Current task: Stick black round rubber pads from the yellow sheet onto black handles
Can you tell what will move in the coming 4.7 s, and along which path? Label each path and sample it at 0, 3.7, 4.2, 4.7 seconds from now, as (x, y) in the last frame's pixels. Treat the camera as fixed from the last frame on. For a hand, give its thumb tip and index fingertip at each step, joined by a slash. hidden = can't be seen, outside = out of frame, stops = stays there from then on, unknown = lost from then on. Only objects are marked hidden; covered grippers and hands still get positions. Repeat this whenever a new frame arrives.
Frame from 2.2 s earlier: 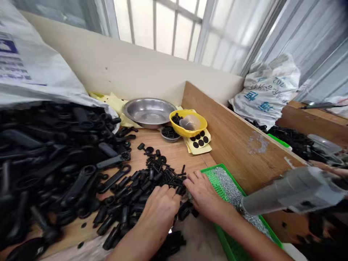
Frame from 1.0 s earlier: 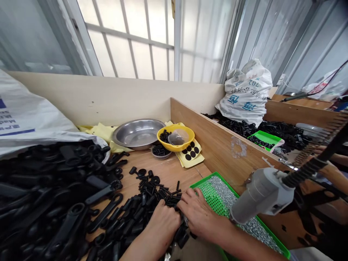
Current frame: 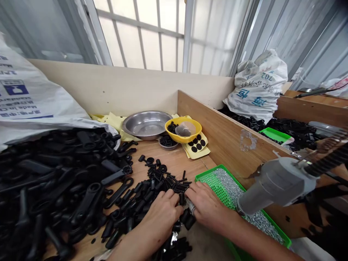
black round plastic disc: (150, 160) (150, 160) (158, 169) (166, 177)
left hand: (175, 212)/(179, 219) (153, 168)/(160, 167) (169, 174)/(168, 171) (171, 178)/(169, 176)

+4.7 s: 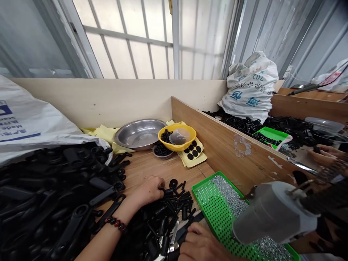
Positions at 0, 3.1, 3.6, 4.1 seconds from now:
black round plastic disc: (162, 190) hidden (164, 259) outside

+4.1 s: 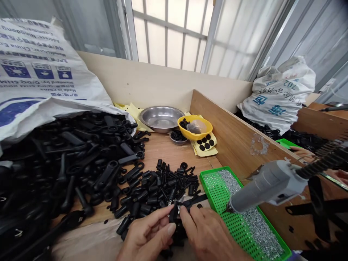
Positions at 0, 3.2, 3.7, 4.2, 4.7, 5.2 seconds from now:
black round plastic disc: (174, 213) outside outside outside (185, 260) (191, 248)
short black plastic cylinder: hidden (166, 249) (166, 249) (155, 250) (144, 252) (172, 251)
right hand: (191, 222)/(181, 208) outside outside outside outside (202, 256)/(195, 255)

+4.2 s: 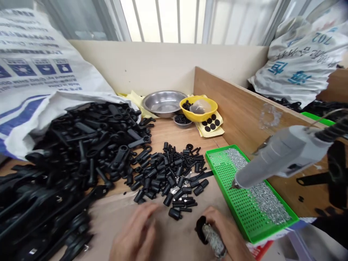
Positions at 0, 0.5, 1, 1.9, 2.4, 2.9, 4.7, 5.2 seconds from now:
black round plastic disc: (201, 228) (189, 220) (193, 211) (195, 212) (200, 209) (198, 206) hidden hidden
short black plastic cylinder: (166, 214) (156, 215) (178, 214) (189, 213) (194, 207) hidden hidden hidden
right hand: (207, 257)/(203, 235) (198, 226)/(194, 224) (203, 218)/(197, 217) (196, 216)/(194, 220) (197, 204)/(191, 205) (198, 201)/(185, 208) unknown

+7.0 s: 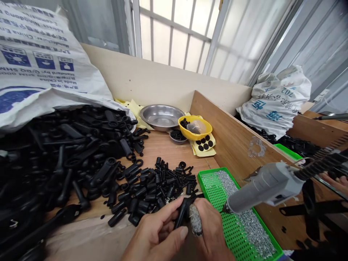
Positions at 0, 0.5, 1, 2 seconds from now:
gray electric screwdriver: (264, 188) (264, 188) (264, 188) (233, 158)
black plastic handle: (183, 212) (178, 231) (190, 225) (194, 222)
right hand: (193, 219)/(189, 220) (188, 229)/(189, 229) (302, 233)/(285, 233) (220, 157)/(217, 157)

